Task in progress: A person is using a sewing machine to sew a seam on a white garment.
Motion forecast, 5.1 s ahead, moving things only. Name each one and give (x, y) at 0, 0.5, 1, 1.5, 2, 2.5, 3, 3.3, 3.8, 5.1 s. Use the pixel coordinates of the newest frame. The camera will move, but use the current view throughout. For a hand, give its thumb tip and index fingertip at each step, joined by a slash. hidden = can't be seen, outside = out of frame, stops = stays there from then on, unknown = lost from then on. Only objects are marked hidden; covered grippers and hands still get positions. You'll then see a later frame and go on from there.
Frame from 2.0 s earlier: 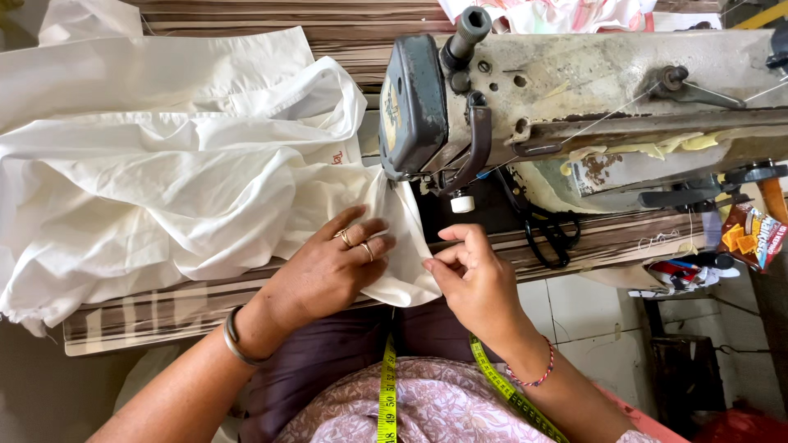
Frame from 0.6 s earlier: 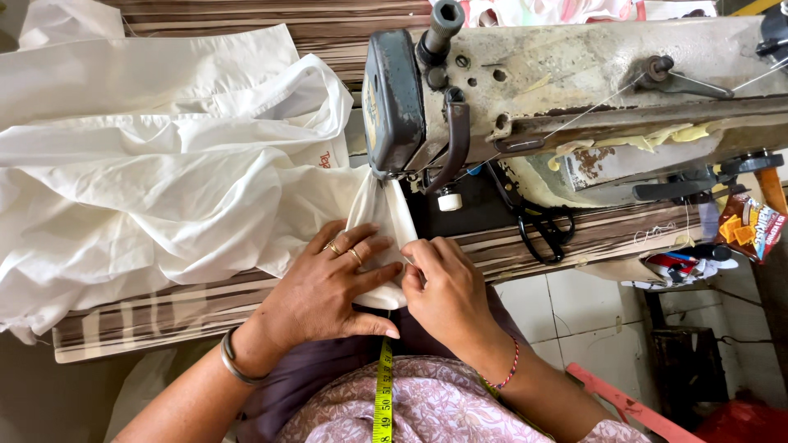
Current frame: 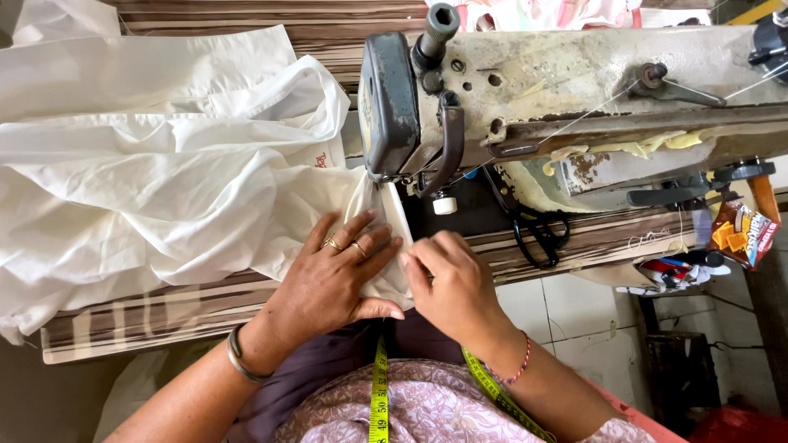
white shirt: (187, 175) (182, 175) (186, 174) (185, 174) (187, 174) (185, 176) (186, 176) (203, 178) (207, 194) (172, 169)
yellow measuring tape: (495, 391) (495, 391) (495, 391) (495, 391) (495, 391) (495, 391) (495, 391) (495, 391) (500, 392) (453, 343)
left hand: (404, 317)/(392, 248) (390, 315)/(390, 247) (397, 291)/(376, 222) (412, 319)/(387, 256) (406, 321)/(390, 259) (406, 315)/(394, 251) (403, 315)/(394, 249) (403, 314)/(400, 248) (402, 311)/(397, 249) (401, 315)/(392, 253)
right hand: (409, 260)/(408, 261) (406, 223)/(392, 220) (414, 280)/(392, 263) (402, 272)/(397, 252) (407, 274)/(397, 252) (405, 221)/(387, 210) (443, 304)/(435, 301) (432, 323)/(409, 304) (495, 320)/(475, 311) (405, 210)/(416, 221)

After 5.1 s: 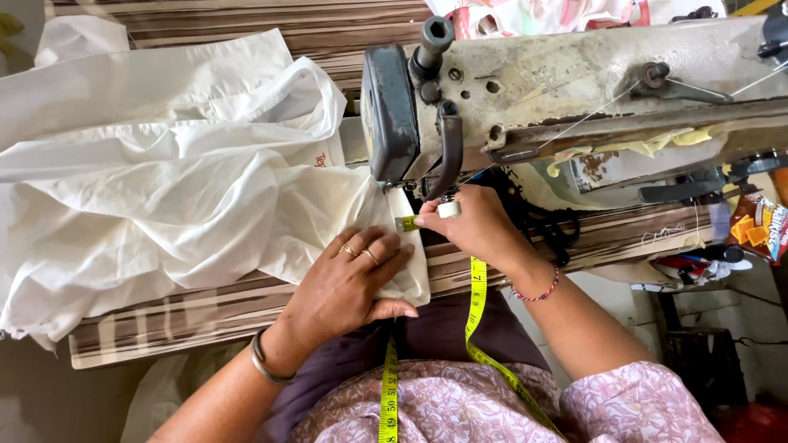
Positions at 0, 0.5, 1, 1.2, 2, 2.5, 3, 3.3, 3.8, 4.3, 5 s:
white shirt: (191, 176) (198, 176) (198, 177) (197, 179) (197, 176) (189, 165) (188, 160) (180, 155) (162, 188) (188, 196) (205, 191)
yellow measuring tape: (472, 342) (467, 337) (468, 340) (467, 341) (493, 371) stops
left hand: (418, 315)/(407, 253) (418, 314)/(409, 250) (420, 313)/(411, 250) (420, 312)/(410, 251) (414, 304)/(401, 244) (406, 292)/(400, 231) (400, 294)/(391, 240) (398, 264)/(392, 222) (358, 318)/(364, 312) (374, 269)/(368, 272) (388, 293)/(385, 284)
right hand: (418, 210)/(430, 221) (423, 214)/(427, 220) (425, 211)/(427, 215) (430, 216)/(433, 224) (426, 233)/(397, 223) (431, 229)/(396, 211) (437, 233)/(402, 222) (436, 219)/(400, 210) (419, 245)/(397, 219) (434, 316)/(433, 307) (429, 294)/(440, 253)

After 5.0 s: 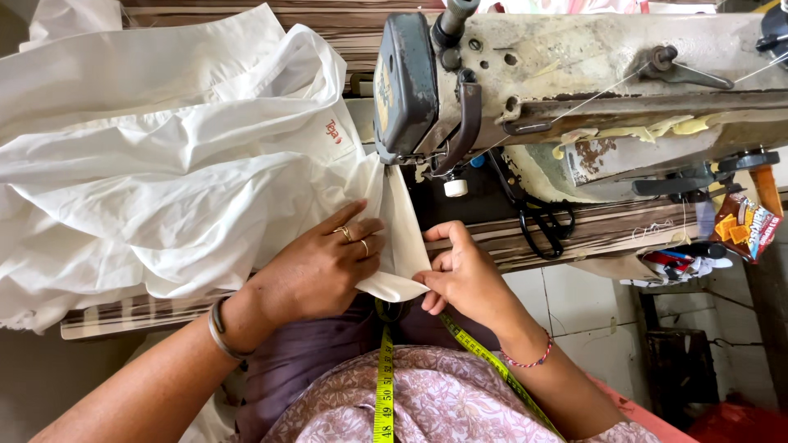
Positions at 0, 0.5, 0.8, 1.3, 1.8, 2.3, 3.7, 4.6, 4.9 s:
white shirt: (197, 164) (202, 166) (200, 166) (198, 167) (192, 165) (194, 167) (205, 169) (226, 176) (194, 169)
yellow measuring tape: (478, 349) (478, 349) (478, 349) (478, 349) (478, 349) (478, 349) (478, 349) (520, 346) (524, 333)
left hand: (376, 272)/(373, 263) (413, 323)/(390, 270) (393, 261)/(384, 248) (382, 258)/(389, 230) (374, 268)/(395, 235) (395, 273)/(401, 233) (406, 299)/(397, 232) stops
right hand: (416, 277)/(428, 239) (409, 252)/(411, 250) (402, 266)/(417, 245) (402, 261)/(413, 238) (410, 267)/(406, 240) (408, 273)/(406, 263) (421, 318)/(416, 317) (410, 337)/(414, 317) (432, 341)/(421, 349)

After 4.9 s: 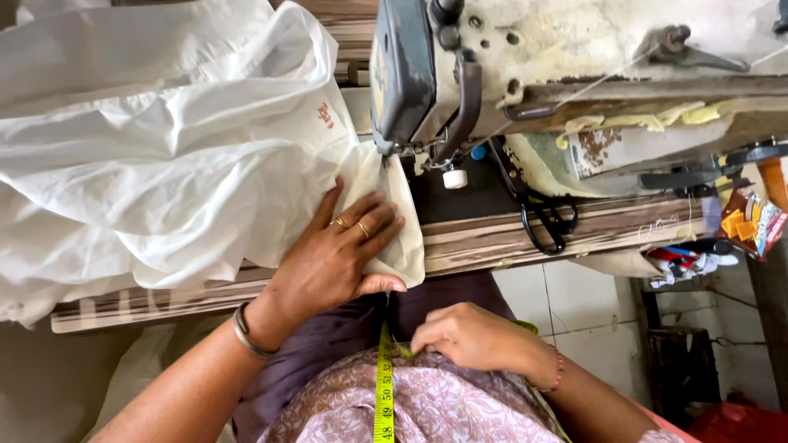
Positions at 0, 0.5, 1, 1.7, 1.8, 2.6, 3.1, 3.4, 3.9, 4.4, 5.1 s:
white shirt: (187, 154) (184, 152) (193, 149) (196, 149) (197, 150) (182, 151) (186, 143) (181, 131) (176, 127) (147, 124) (157, 148)
yellow measuring tape: (527, 327) (459, 309) (467, 308) (462, 309) (461, 309) (474, 323) (475, 341) stops
left hand: (403, 290)/(399, 218) (402, 294)/(401, 226) (405, 295)/(402, 227) (407, 295)/(402, 227) (407, 294)/(402, 227) (401, 296)/(401, 228) (399, 287)/(391, 228) (396, 262)/(390, 206) (390, 258)/(385, 208) (332, 205)/(347, 184) (390, 294)/(380, 270)
right hand: (433, 336)/(422, 344) (414, 211)/(412, 213) (429, 211)/(435, 221) (427, 211)/(434, 219) (427, 210)/(435, 219) (422, 288)/(445, 282) (424, 224)/(392, 212) (423, 205)/(387, 189) (424, 208)/(391, 195) (420, 204)/(388, 190) (400, 267)/(389, 273)

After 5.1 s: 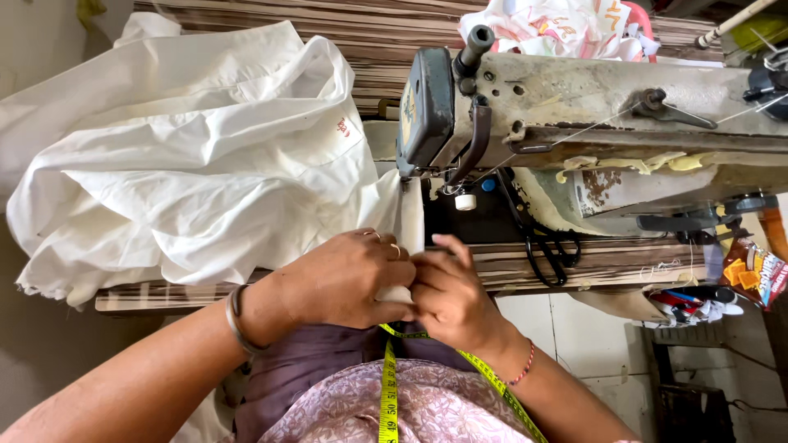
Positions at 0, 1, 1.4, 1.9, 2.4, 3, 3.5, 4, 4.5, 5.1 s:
white shirt: (215, 162) (220, 170) (220, 172) (216, 172) (227, 169) (227, 168) (227, 169) (230, 163) (244, 174) (269, 179)
yellow measuring tape: (483, 368) (483, 368) (483, 368) (483, 368) (483, 368) (483, 368) (483, 368) (483, 368) (527, 382) (449, 321)
left hand: (405, 312)/(397, 289) (420, 311)/(387, 266) (415, 300)/(394, 257) (415, 311)/(409, 254) (417, 312)/(412, 253) (414, 318)/(418, 253) (414, 317)/(415, 254) (415, 313)/(409, 246) (418, 311)/(422, 245) (419, 308)/(422, 242)
right hand: (416, 288)/(405, 292) (412, 275)/(428, 253) (407, 272)/(426, 253) (422, 271)/(420, 250) (427, 276)/(422, 264) (429, 271)/(426, 258) (418, 240)/(413, 218) (435, 272)/(417, 261) (434, 346)/(436, 329) (466, 349)/(462, 328)

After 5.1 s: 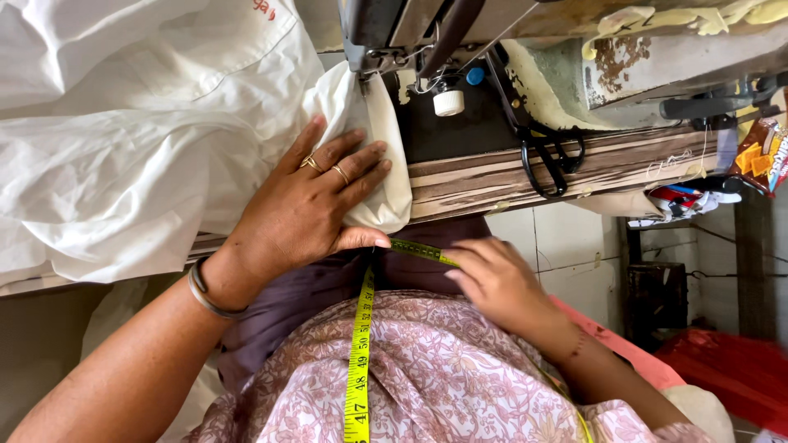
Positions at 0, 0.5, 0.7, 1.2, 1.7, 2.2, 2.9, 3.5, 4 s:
white shirt: (148, 96) (73, 76) (71, 74) (84, 73) (87, 75) (85, 77) (89, 78) (47, 44) (63, 37)
yellow measuring tape: (431, 253) (514, 288) (449, 281) (475, 263) (473, 266) (475, 269) (396, 286) stops
left hand: (391, 248)/(387, 166) (390, 249)/(386, 167) (390, 252)/(383, 173) (391, 255)/(389, 172) (392, 255)/(388, 170) (390, 254)/(387, 170) (383, 245)/(382, 163) (370, 205)/(370, 125) (372, 189)/(376, 120)
right hand: (452, 279)/(446, 256) (435, 294)/(429, 298) (425, 182)/(423, 185) (431, 144)/(464, 149) (432, 143)/(456, 149) (431, 141)/(452, 148) (416, 163)/(383, 152) (416, 133)/(374, 112) (429, 137)/(382, 118)

